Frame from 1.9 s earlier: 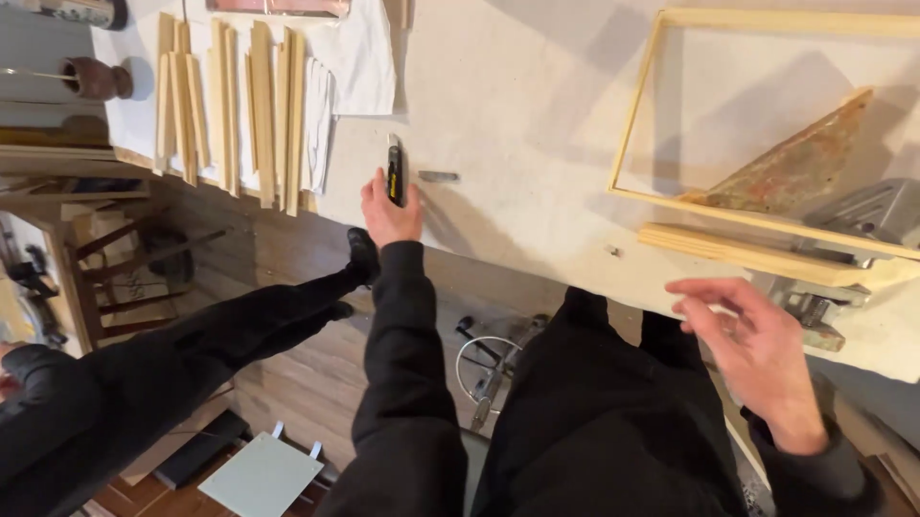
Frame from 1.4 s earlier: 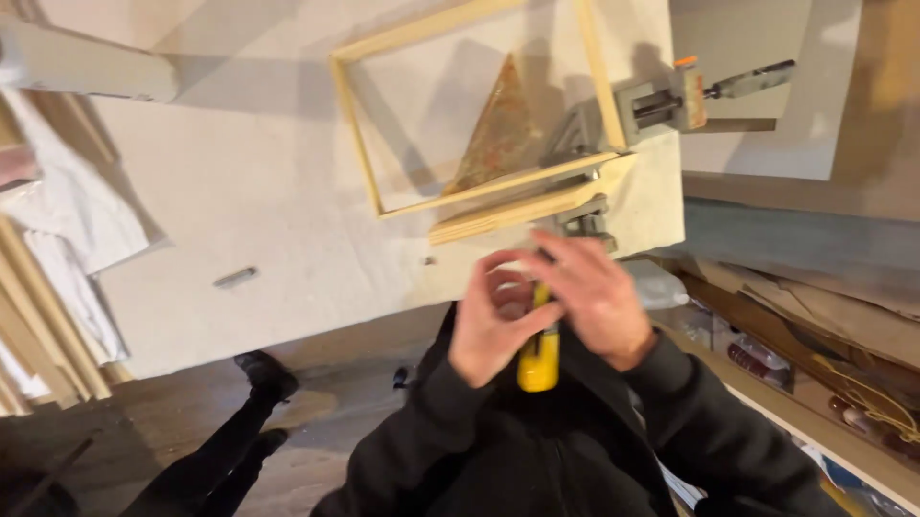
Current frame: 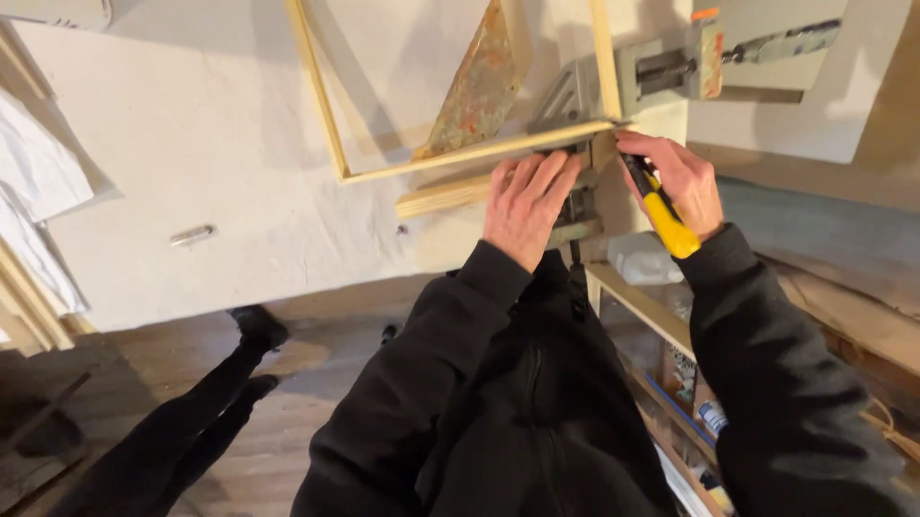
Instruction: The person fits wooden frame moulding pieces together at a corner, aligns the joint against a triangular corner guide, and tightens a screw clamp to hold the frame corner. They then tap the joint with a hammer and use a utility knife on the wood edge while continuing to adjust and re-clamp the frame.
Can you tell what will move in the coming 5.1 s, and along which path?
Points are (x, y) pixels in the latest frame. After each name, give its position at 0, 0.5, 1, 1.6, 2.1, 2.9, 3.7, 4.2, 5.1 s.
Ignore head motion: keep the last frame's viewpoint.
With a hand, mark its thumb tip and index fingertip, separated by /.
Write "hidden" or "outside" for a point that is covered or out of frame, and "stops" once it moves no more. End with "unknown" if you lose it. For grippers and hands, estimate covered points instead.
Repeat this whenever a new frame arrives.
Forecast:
yellow and black utility knife: (655, 203) (648, 223) (657, 234) (738, 214) (616, 229) (230, 281) (226, 263) stops
rectangular wooden frame: (457, 50) (457, 50) (457, 50) (457, 50) (457, 50) (457, 50) (435, 66) (443, 83) (448, 82)
paint-stained triangular guide plate: (476, 93) (476, 93) (476, 93) (476, 93) (476, 93) (476, 93) (476, 93) (476, 93) (547, 107)
short mitred wooden strip: (467, 191) (469, 191) (474, 205) (471, 199) (497, 196) stops
left hand: (554, 197)/(571, 162) (558, 200)/(574, 164) (558, 201)/(574, 165) (556, 200)/(572, 169) (514, 295)/(504, 270) (300, 398)/(330, 412) (315, 177)/(304, 147) (334, 189)/(314, 158) (522, 119)/(526, 69)
right hand: (622, 174)/(621, 153) (625, 182)/(624, 160) (626, 197)/(623, 176) (668, 209)/(673, 194) (556, 259)/(553, 239) (225, 293)/(211, 291) (573, 9)/outside (578, 33)/outside (581, 3)/outside

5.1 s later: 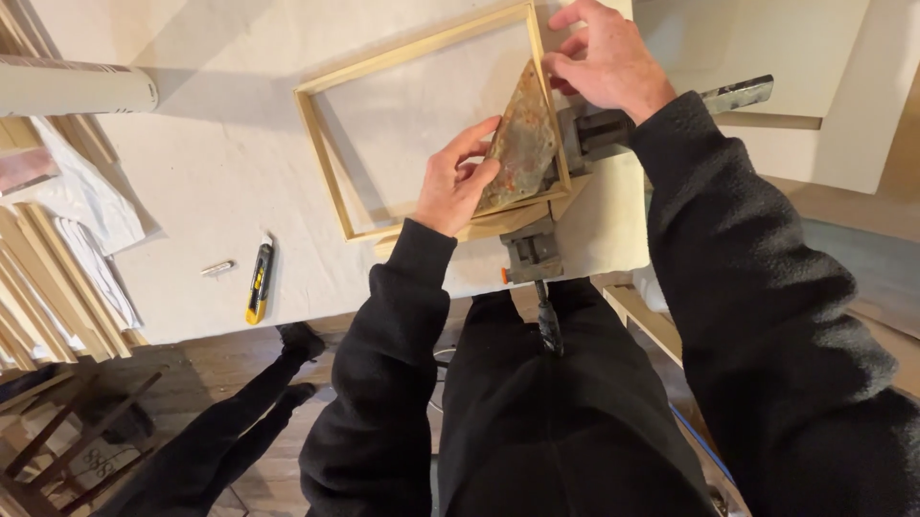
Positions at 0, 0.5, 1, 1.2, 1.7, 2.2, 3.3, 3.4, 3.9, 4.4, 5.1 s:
rectangular wooden frame: (438, 125) (434, 123) (425, 130) (428, 134) (418, 135) (418, 133) (416, 126) (414, 126) (416, 135) stops
paint-stained triangular guide plate: (523, 148) (525, 153) (508, 172) (503, 175) (495, 173) (494, 171) stops
short mitred wooden strip: (489, 227) (489, 227) (476, 229) (474, 229) (470, 232) (469, 231) (488, 217) (488, 220) (472, 222) stops
left hand: (494, 162)/(498, 118) (494, 167)/(499, 129) (431, 246)/(441, 209) (431, 248)/(440, 212) (431, 250)/(439, 218) (430, 250)/(437, 219) (444, 250)/(459, 230) (447, 251)/(468, 226) (403, 222)/(412, 213) (412, 221)/(426, 209) (409, 228)/(423, 216)
right hand: (549, 58)/(556, 25) (546, 62)/(557, 24) (523, 211)/(470, 178) (526, 214)/(469, 179) (517, 212)/(464, 185) (513, 184)/(459, 183) (509, 189)/(491, 170) (509, 201)/(489, 166) (526, 223)/(506, 175) (539, 227)/(517, 184) (539, 225)/(520, 185)

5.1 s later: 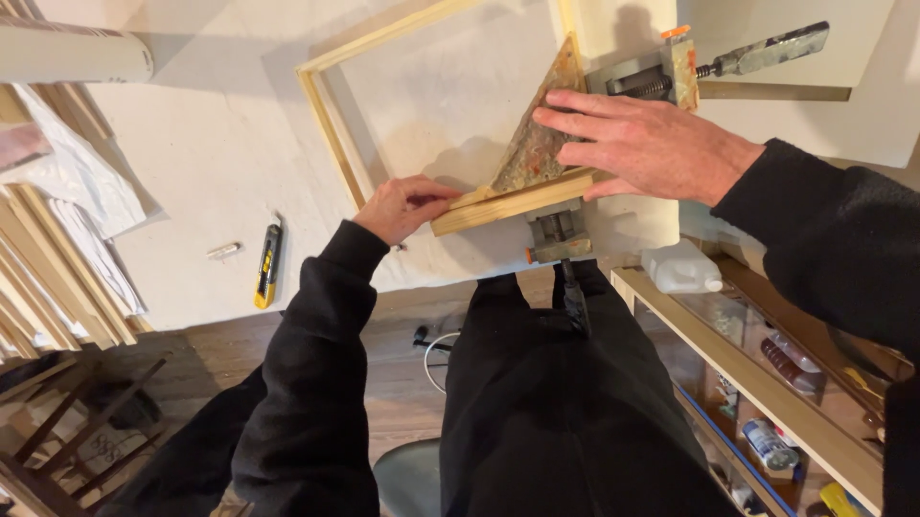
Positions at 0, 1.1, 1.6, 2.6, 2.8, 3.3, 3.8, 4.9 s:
rectangular wooden frame: (450, 111) (456, 95) (456, 92) (459, 100) (458, 96) (457, 88) (463, 98) (465, 95)
paint-stained triangular guide plate: (543, 136) (547, 116) (550, 112) (557, 119) (557, 116) (560, 117) stops
short mitred wooden strip: (517, 203) (539, 185) (541, 177) (541, 190) (541, 189) (539, 185) (530, 204) (530, 204)
black-handled clamp screw: (776, 49) (776, 49) (776, 49) (776, 49) (776, 49) (776, 49) hidden (780, 72)
left hand: (443, 208)/(457, 195) (542, 205)/(551, 176) (545, 210)/(555, 179) (548, 211)/(560, 182) (548, 210)/(560, 183) (551, 214)/(561, 185) (590, 213)/(607, 153) (592, 212)/(607, 159)
right hand: (591, 201)/(572, 157) (566, 323)/(585, 291) (588, 311)/(574, 304) (588, 303)/(559, 310) (590, 305)/(563, 302) (594, 302)/(558, 310) outside (770, 72)/(771, 89)

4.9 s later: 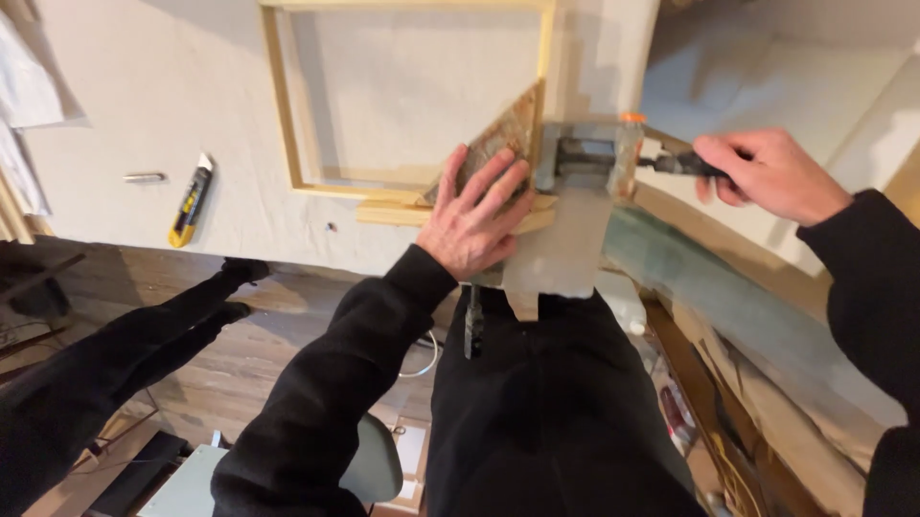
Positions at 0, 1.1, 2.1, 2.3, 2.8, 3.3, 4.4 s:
paint-stained triangular guide plate: (503, 144) (499, 152) (501, 146) (506, 137) (528, 141) (512, 135) (490, 168)
black-handled clamp screw: (473, 327) (473, 327) (473, 327) (473, 327) (491, 328) (494, 341) (514, 373)
black-handled clamp screw: (707, 164) (699, 171) (685, 168) (696, 171) (702, 201) (702, 201) hidden
left hand: (508, 246)/(530, 200) (508, 246)/(527, 204) (511, 239)/(528, 202) (515, 242)/(530, 198) (519, 241)/(538, 203) (516, 235)/(534, 201) (395, 212)/(414, 199)
right hand: (703, 160)/(704, 175) (710, 153)/(694, 163) (668, 176)/(704, 185) (663, 177)/(698, 161) (498, 337)/(474, 342) (478, 341)/(503, 330) (466, 263)/(544, 241)

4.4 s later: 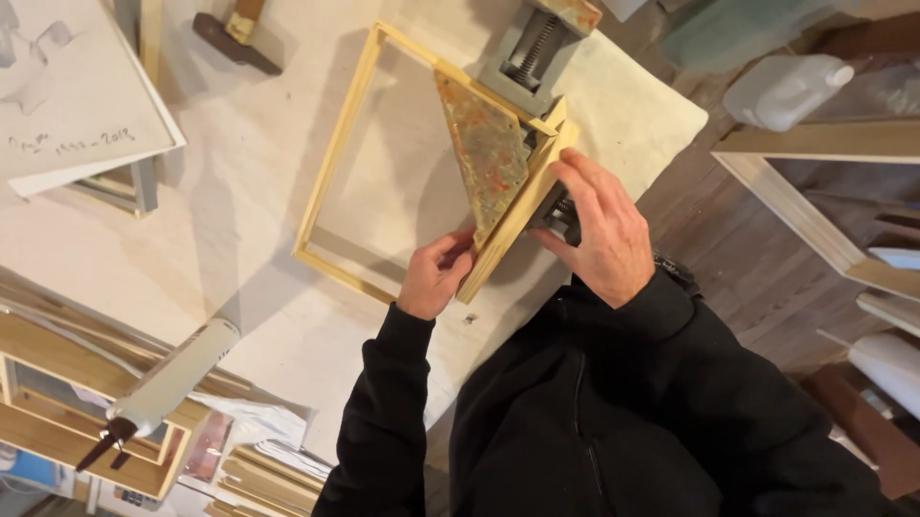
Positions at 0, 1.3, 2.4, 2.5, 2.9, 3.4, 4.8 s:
black-handled clamp screw: (673, 273) (673, 273) (673, 273) (673, 273) (673, 273) (655, 271) (648, 277)
right hand: (539, 235)/(563, 159) (579, 167)/(601, 146) (619, 146)/(592, 146) (617, 157)/(594, 148) (671, 236)/(694, 221) (668, 266)/(653, 269) (640, 288)/(647, 264)

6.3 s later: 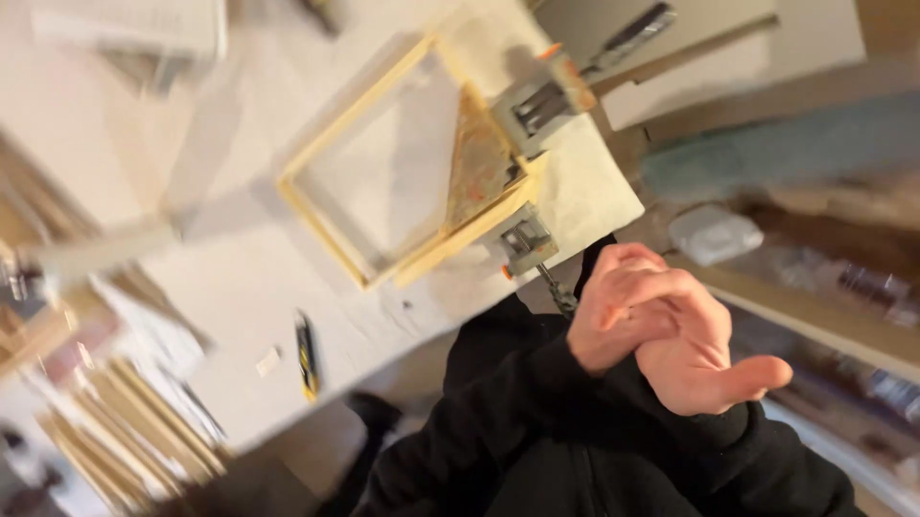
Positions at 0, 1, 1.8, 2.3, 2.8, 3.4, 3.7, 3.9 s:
black-handled clamp screw: (563, 300) (574, 310) (526, 345) stops
black-handled clamp screw: (634, 36) (624, 80) (592, 78) stops
tiny metal V-nail: (407, 304) (407, 304) (423, 358) (435, 395) (432, 401) (438, 403) (453, 401) (458, 403)
left hand: (669, 333)/(650, 269) (595, 294)/(598, 314) (412, 354)/(404, 342) (442, 395)/(440, 383) (436, 402)/(442, 384) (442, 397)/(450, 387) (458, 390)/(464, 383) (462, 391)/(469, 383)
right hand: (784, 385)/(613, 309) (614, 103)/(640, 84) (515, 276)/(510, 265) (438, 408)/(415, 407) (435, 408)/(413, 408) (440, 411)/(423, 409) (454, 408)/(436, 404) (459, 409)/(441, 408)

